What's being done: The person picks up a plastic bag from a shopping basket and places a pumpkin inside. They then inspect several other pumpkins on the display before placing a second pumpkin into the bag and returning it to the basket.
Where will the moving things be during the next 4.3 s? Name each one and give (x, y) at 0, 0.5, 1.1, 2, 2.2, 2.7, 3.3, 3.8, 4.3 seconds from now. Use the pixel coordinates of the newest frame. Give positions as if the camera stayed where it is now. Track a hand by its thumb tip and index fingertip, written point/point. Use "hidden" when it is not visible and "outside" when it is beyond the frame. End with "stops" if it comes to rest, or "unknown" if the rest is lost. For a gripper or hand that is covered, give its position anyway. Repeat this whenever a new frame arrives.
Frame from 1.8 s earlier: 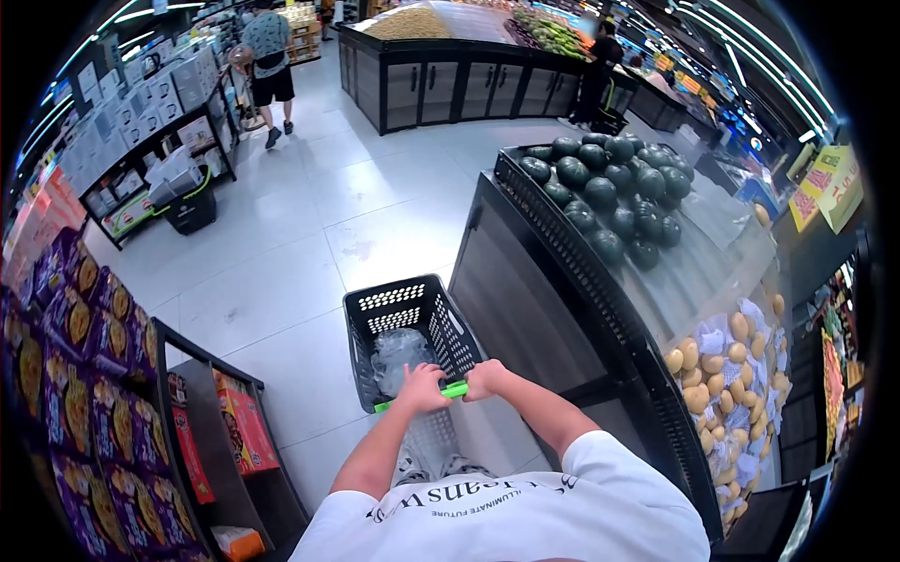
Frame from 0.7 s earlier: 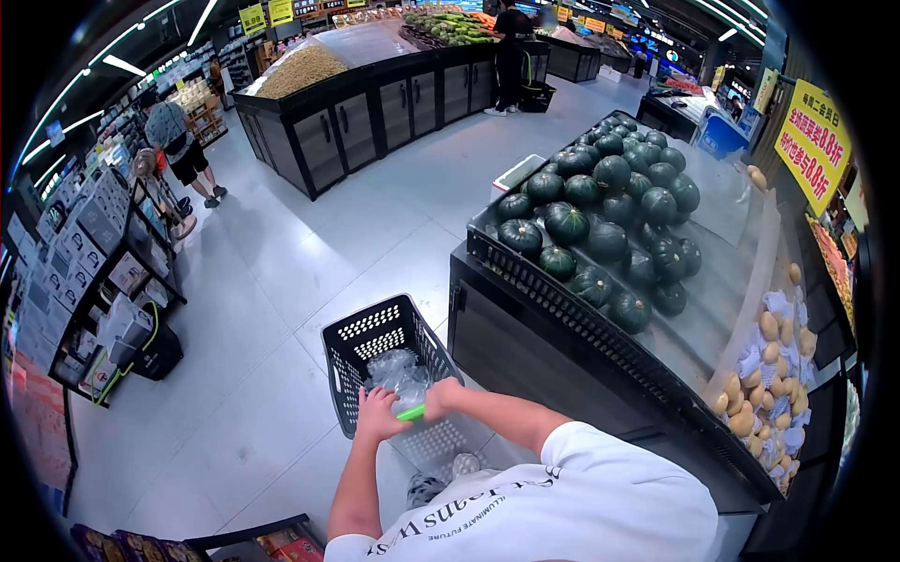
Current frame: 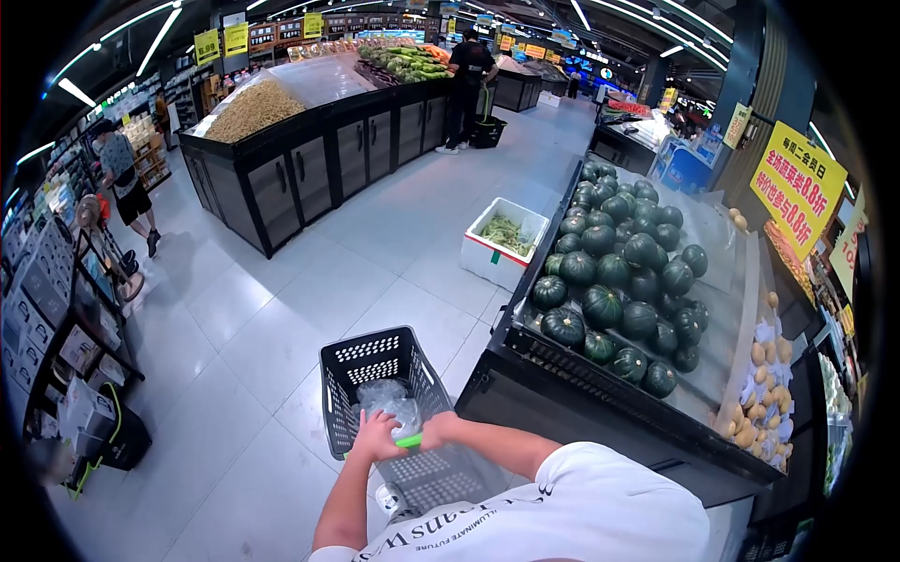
black shopping basket with green handle: (382, 393) (374, 342) (403, 293) (438, 235) (447, 230) (464, 217) (485, 214) (487, 215) (487, 232)
left hand: (405, 454)/(399, 428) (367, 402)/(372, 378) (368, 339)/(379, 322) (407, 258)/(423, 253) (415, 248)/(431, 246) (439, 234)/(453, 230) (471, 228)/(481, 227) (485, 219)/(499, 225) (465, 220)/(462, 222)
right hand: (420, 451)/(433, 437) (384, 407)/(402, 404) (384, 344)/(400, 348) (418, 269)/(430, 279) (424, 256)/(437, 268) (444, 237)/(458, 249) (483, 236)/(492, 245) (498, 233)/(506, 236) (496, 238)/(497, 245)

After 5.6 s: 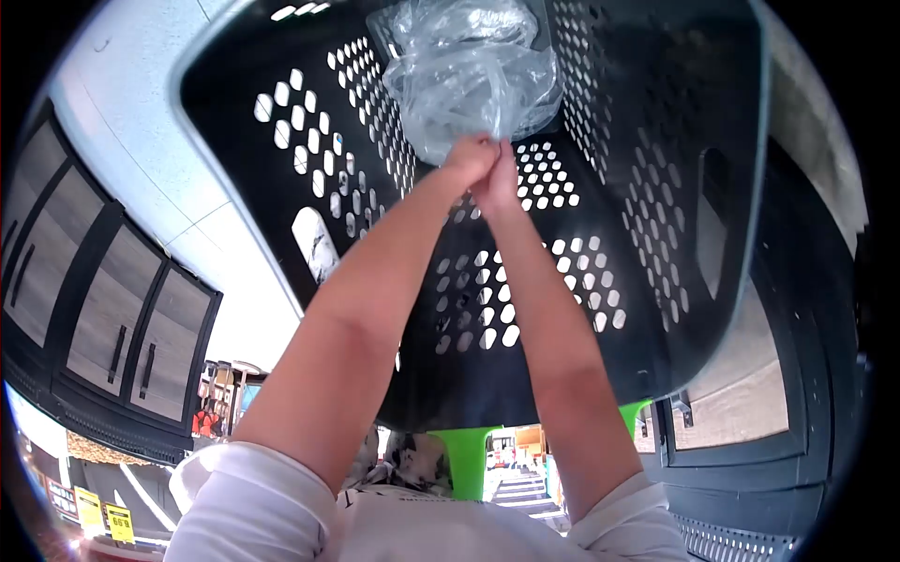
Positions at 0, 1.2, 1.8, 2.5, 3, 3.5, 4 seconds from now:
clear plastic bag: (471, 91) (309, 456) (494, 534) (449, 504) (516, 537) (619, 531) (640, 526)
left hand: (498, 143)/(495, 142) outside outside (435, 559)/(439, 549) outside outside outside
right hand: (506, 136)/(474, 134) outside outside outside outside outside outside/(637, 557)

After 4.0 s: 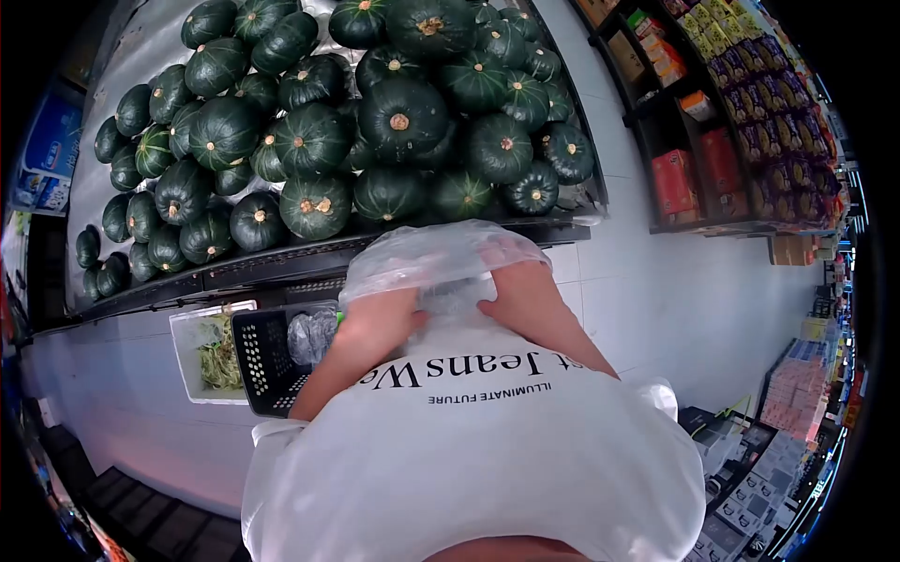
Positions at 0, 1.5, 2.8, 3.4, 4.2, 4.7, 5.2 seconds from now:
clear plastic bag: (443, 267) (538, 147) (538, 147) (538, 147) (510, 173) (500, 180) (551, 157)
dark green pumpkin: (402, 119) (402, 119) (499, 42) (475, 223) (473, 240) (489, 236) (516, 205)
left hand: (424, 316)/(428, 258) (509, 87)/(477, 48) (506, 31)/(450, 6) (473, 201)/(458, 186) (484, 250)/(453, 209) (496, 224)/(474, 197) (568, 254)/(550, 184)
right hand: (485, 305)/(483, 248) (516, 74)/(507, 58) (622, 48)/(548, 0) (528, 234)/(493, 186) (526, 227)/(512, 189) (536, 238)/(553, 226) (655, 173)/(643, 179)

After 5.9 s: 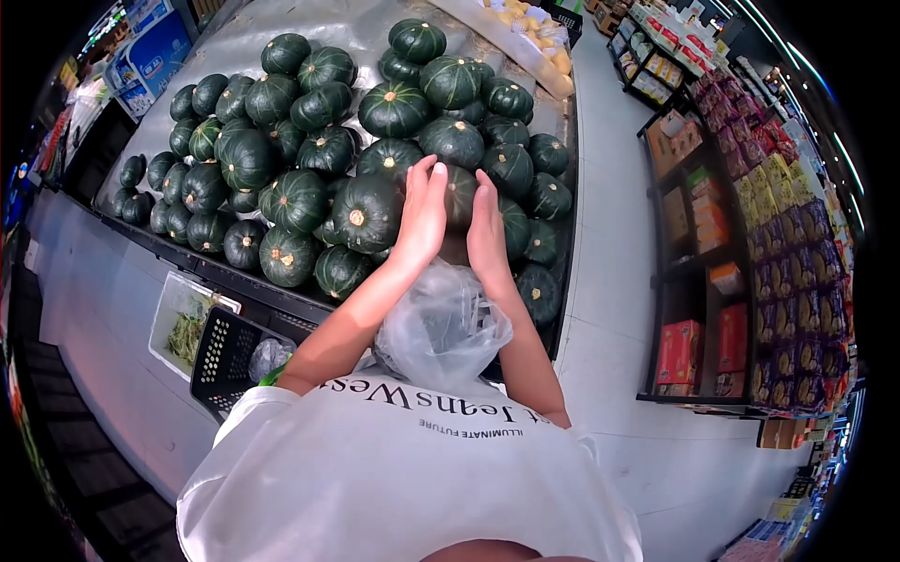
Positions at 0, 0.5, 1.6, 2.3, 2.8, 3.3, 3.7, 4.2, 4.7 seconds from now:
clear plastic bag: (443, 326) (443, 326) (443, 326) (427, 298) (423, 306) (499, 307) (460, 350) (432, 387) (515, 452)
dark green pumpkin: (439, 330) hidden hidden hidden hidden hidden hidden (399, 345) (449, 397)
dark green pumpkin: (456, 197) (473, 203) (466, 326) (471, 343) (474, 333) (477, 336) (457, 351) (439, 364) (500, 415)
left hand: (433, 163)/(435, 157) (380, 159)/(447, 137) (459, 293)/(467, 270) (473, 336)/(469, 305) (472, 358)/(472, 365) (272, 293)/(394, 338) (404, 350)/(414, 306) (399, 371)/(396, 383) (520, 461)/(515, 466)
right hand: (484, 189)/(478, 171) (543, 213)/(517, 159) (513, 296)/(474, 283) (513, 344)/(515, 304) (498, 326)/(496, 335) (595, 327)/(565, 345) (508, 384)/(505, 387) (508, 445)/(494, 425) (606, 490)/(579, 478)

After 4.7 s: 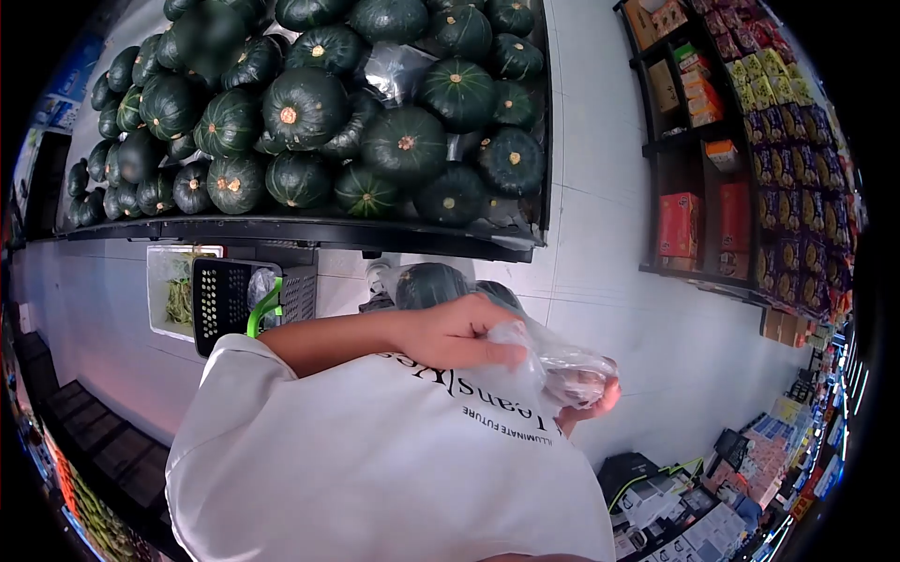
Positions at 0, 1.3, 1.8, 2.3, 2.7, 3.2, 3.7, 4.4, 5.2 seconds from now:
clear plastic bag: (513, 344) (710, 257) (716, 96) (688, 11) outside outside outside outside outside
dark green pumpkin: (494, 299) hidden hidden (714, 38) hidden hidden hidden hidden hidden
left hand: (518, 359)/(514, 364) (714, 209)/(703, 216) (657, 90)/(656, 82) outside/(678, 9) outside outside outside outside outside
right hand: (620, 380)/(589, 367) (756, 273)/(744, 266) (766, 90)/(763, 95) outside unknown

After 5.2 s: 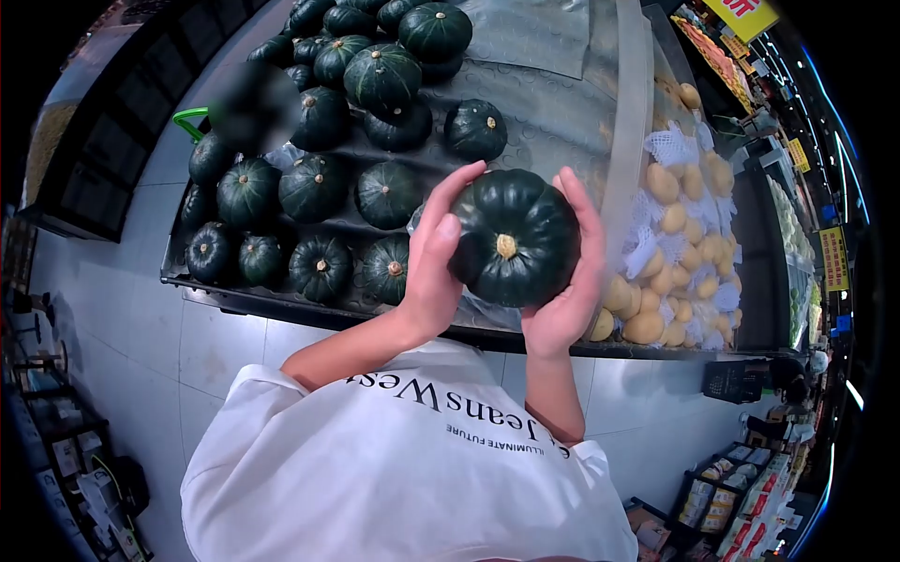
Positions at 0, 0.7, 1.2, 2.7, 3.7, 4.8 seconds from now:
clear plastic bag: (485, 306) (531, 277) (531, 280) (548, 279) (545, 291) (514, 258)
dark green pumpkin: (512, 239) (548, 324) (554, 291) (535, 280) hidden (500, 251)
left hand: (440, 204)/(473, 161) (534, 312)/(533, 274) (557, 248)/(547, 259) (489, 306)/(489, 277) (523, 336)/(519, 324) (343, 191)/(365, 193)
right hand: (610, 248)/(560, 179) (609, 309)/(583, 281) (604, 283)/(586, 263) (535, 319)/(570, 291) (634, 332)/(625, 318) (384, 162)/(389, 160)

